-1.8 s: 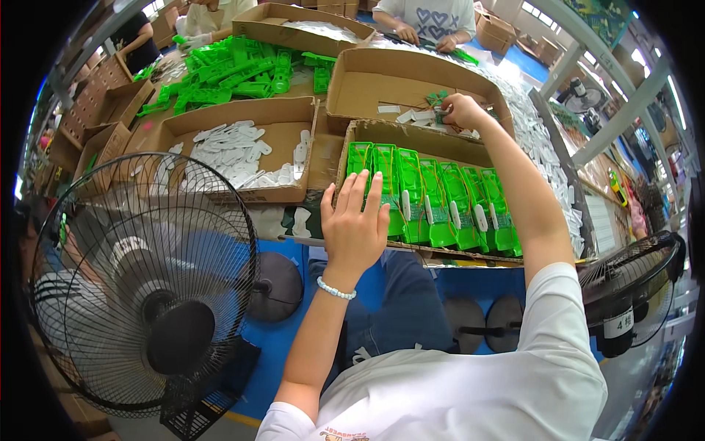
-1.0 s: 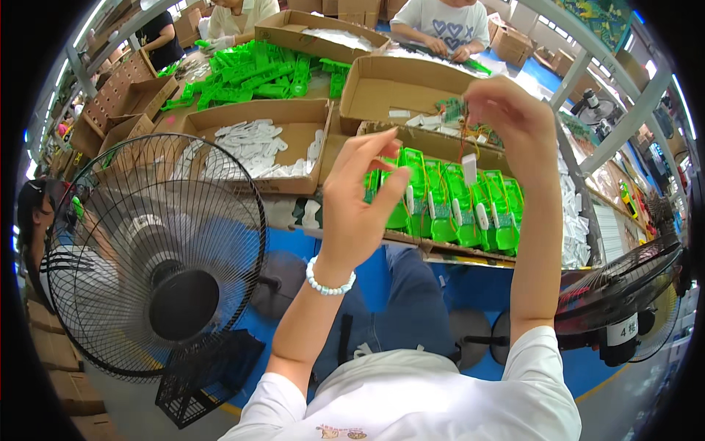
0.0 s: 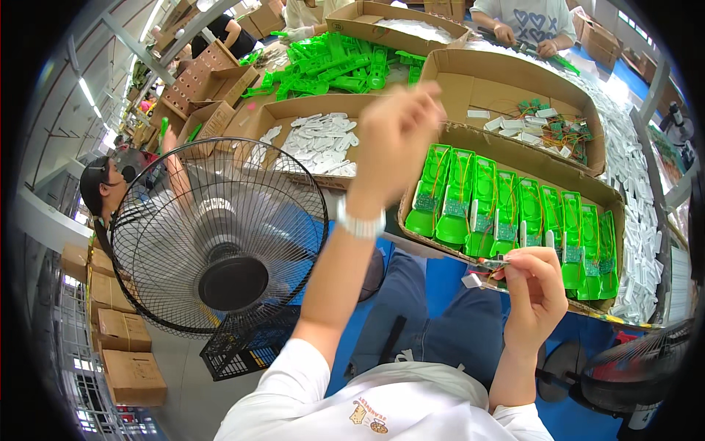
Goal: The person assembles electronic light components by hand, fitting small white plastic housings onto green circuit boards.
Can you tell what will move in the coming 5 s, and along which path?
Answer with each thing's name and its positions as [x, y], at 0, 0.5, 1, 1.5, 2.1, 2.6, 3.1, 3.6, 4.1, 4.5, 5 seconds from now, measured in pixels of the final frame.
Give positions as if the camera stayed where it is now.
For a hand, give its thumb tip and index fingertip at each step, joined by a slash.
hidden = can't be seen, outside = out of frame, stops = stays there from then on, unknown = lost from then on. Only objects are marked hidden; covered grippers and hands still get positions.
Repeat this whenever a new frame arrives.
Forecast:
small green circuit board with wires: [492, 263] [460, 318] [469, 315] [513, 288] [474, 274] [460, 275] [453, 279] [440, 283] [447, 285] [453, 288] [445, 287]
green plastic housing: hidden [341, 74] [376, 45] [476, 187] [490, 241] [473, 234] [463, 237] [451, 241] [456, 248] stops
left hand: [435, 112]/[437, 94] [333, 87]/[349, 75] [365, 10]/[362, 6] [464, 82]/[498, 69] [469, 226]/[483, 183] [447, 266]/[449, 214] [439, 275]/[439, 222] [422, 275]/[428, 224] [430, 276]/[439, 227] [434, 280]/[440, 232] [458, 280]/[443, 230]
right hand: [509, 267]/[512, 259] [473, 319]/[482, 306] [480, 317]/[487, 303] [532, 287]/[536, 273] [492, 276]/[494, 268] [475, 273]/[477, 265] [467, 277]/[471, 273] [456, 281]/[464, 270] [462, 283]/[469, 269] [471, 286]/[475, 268] [468, 288]/[475, 275]

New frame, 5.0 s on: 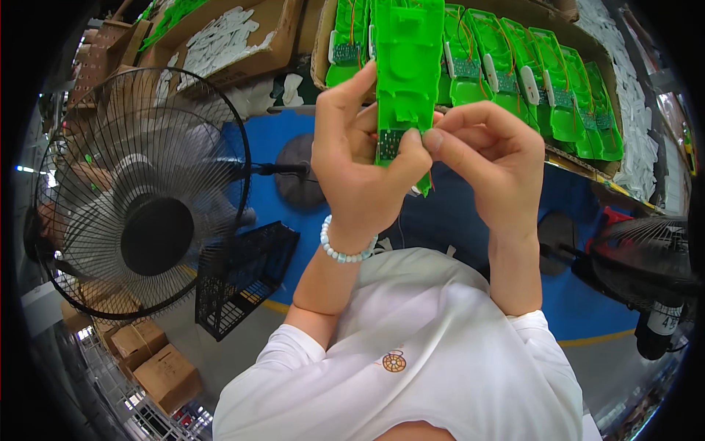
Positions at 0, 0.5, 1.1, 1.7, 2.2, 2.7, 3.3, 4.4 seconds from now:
small green circuit board with wires: [397, 144] [355, 89] [354, 136] [409, 204] [419, 240] [403, 200] [382, 164] [378, 184]
green plastic housing: [408, 86] [325, 50] [332, 81] [420, 146] [431, 169] [413, 143] [371, 114] [359, 124]
left hand: [415, 131]/[371, 63] [317, 67]/[276, 8] [295, 103]/[275, 52] [379, 161]/[386, 97] [376, 199]/[426, 157] [366, 157]/[380, 145] [325, 121]/[329, 91] [314, 139]/[365, 112]
right hand: [433, 139]/[438, 121] [402, 182]/[401, 160] [466, 87]/[471, 66] [461, 85]/[440, 50] [417, 106]/[420, 82] [408, 154]/[390, 110] [393, 171]/[387, 143] [396, 193]/[400, 151]

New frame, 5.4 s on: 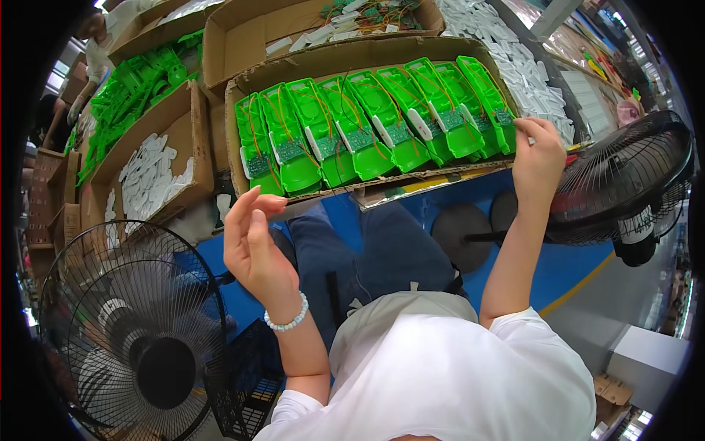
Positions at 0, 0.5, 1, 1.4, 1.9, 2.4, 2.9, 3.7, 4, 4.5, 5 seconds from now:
green plastic housing: hidden hidden hidden hidden [202, 39] [143, 56] [161, 183] [290, 300] [250, 261] [110, 198] [267, 258]
small green circuit board with wires: hidden hidden hidden hidden hidden hidden hidden outside outside [228, 69] [342, 260]
left hand: [255, 214]/[256, 188] [245, 218]/[244, 194] [276, 155]/[258, 131] [278, 158]/[264, 135] [287, 167]/[274, 136] [253, 164]/[236, 138] [154, 205]/[163, 165] [290, 314]/[302, 285] [276, 284]/[270, 244] [203, 193]/[171, 172] [330, 261]/[311, 247]
right hand: [520, 125]/[521, 116] [497, 121]/[502, 108] outside [182, 101]/[179, 100] [192, 70]/[192, 66] [162, 52]/[165, 52] [207, 34]/[205, 38] outside outside [256, 36]/[244, 39] [365, 252]/[354, 243]

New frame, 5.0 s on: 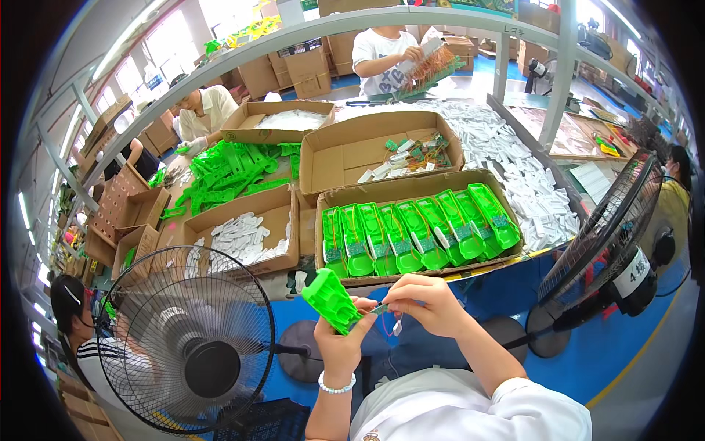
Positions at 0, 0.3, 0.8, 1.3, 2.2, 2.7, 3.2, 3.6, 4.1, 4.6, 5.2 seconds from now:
green plastic housing: [333, 301] [322, 260] [347, 265] [355, 270] [357, 271] [360, 269] [356, 268] [354, 272] [348, 267] [328, 264] [375, 295]
small green circuit board with wires: [379, 310] [381, 272] [365, 298] [364, 299] [367, 304] [370, 303] [367, 305] [367, 307] [356, 292] [341, 288] [374, 326]
left hand: [372, 311]/[361, 300] [371, 281]/[359, 270] [329, 276]/[356, 271] [340, 290]/[338, 268] [351, 305]/[342, 274] [358, 304]/[343, 273] [355, 307]/[342, 275] [352, 307]/[342, 276] [339, 290]/[341, 261] [319, 271]/[320, 248] [361, 310]/[365, 285]
right hand: [394, 307]/[388, 299] [396, 276]/[395, 269] [380, 290]/[374, 284] [377, 291]/[374, 283] [378, 295]/[378, 287] [380, 297]/[381, 286] [376, 299]/[378, 284] [376, 299]/[375, 280] [385, 295]/[378, 280] [396, 301]/[389, 289] [379, 257]/[375, 248]

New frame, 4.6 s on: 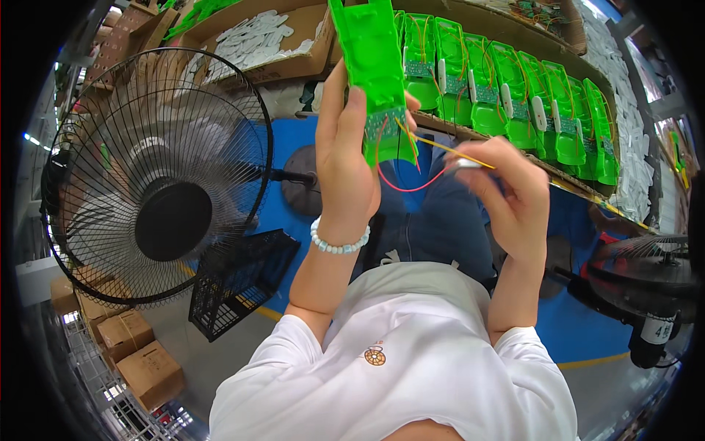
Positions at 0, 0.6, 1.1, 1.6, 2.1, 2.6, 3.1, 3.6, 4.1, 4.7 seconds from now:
green plastic housing: [376, 79] [435, 155] [436, 176] [423, 152] [352, 148] [313, 181] [304, 138] [363, 127] [408, 114] [423, 111]
small green circuit board with wires: [386, 125] [420, 207] [415, 236] [411, 199] [358, 185] [326, 211] [320, 172] [377, 160] [416, 147] [430, 147]
white oval plastic cover: hidden hidden hidden hidden hidden hidden outside [402, 162] [432, 165] [449, 152]
left hand: [357, 86]/[368, 52] [407, 172]/[423, 132] [400, 193]/[436, 162] [398, 169]/[407, 154] [330, 165]/[350, 132] [297, 197]/[312, 162] [287, 144]/[307, 110] [350, 129]/[358, 101] [399, 113]/[401, 91] [414, 110]/[413, 85]
right hand: [463, 177]/[462, 155] [470, 100]/[479, 81] [447, 118]/[449, 86] [438, 153]/[421, 122] [361, 69]/[347, 34] [304, 28]/[310, 16] outside [420, 157]/[422, 154] [436, 177]/[441, 155] [452, 164]/[454, 136]

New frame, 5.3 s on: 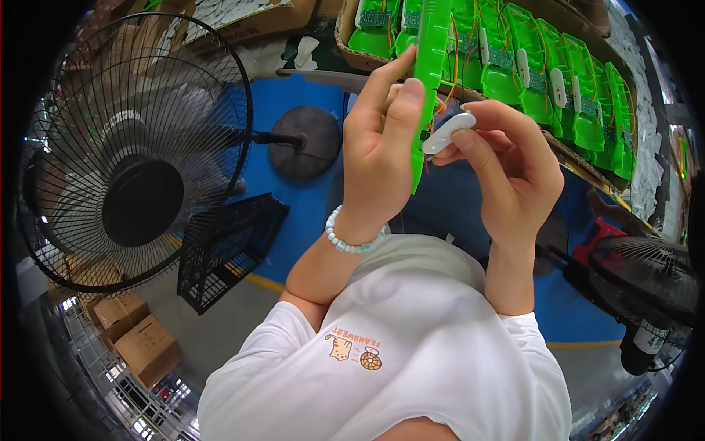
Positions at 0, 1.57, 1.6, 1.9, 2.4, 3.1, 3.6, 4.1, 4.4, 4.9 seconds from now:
green plastic housing: [427, 83] [387, 88] [390, 86] [411, 93] [386, 74] outside outside outside stops
small green circuit board with wires: hidden hidden hidden [414, 143] [428, 138] [392, 12] [378, 11] [361, 3] stops
white oval plastic cover: [448, 133] [396, 124] [395, 124] [402, 136] [408, 151] [374, 12] [361, 7] [344, 3] [344, 3] hidden
left hand: [412, 84]/[418, 56] [372, 97]/[389, 67] [373, 97]/[392, 67] [379, 101]/[412, 71] [374, 124]/[376, 61] [352, 130]/[356, 104] [322, 76]/[322, 52] [340, 40]/[331, 20] [349, 45]/[340, 24] [325, 46]/[307, 24]
right hand: [465, 132]/[467, 105] [405, 123]/[410, 113] [404, 125]/[409, 112] [396, 162]/[439, 144] [422, 186]/[449, 113] [392, 22]/outside [382, 30]/outside outside outside unknown

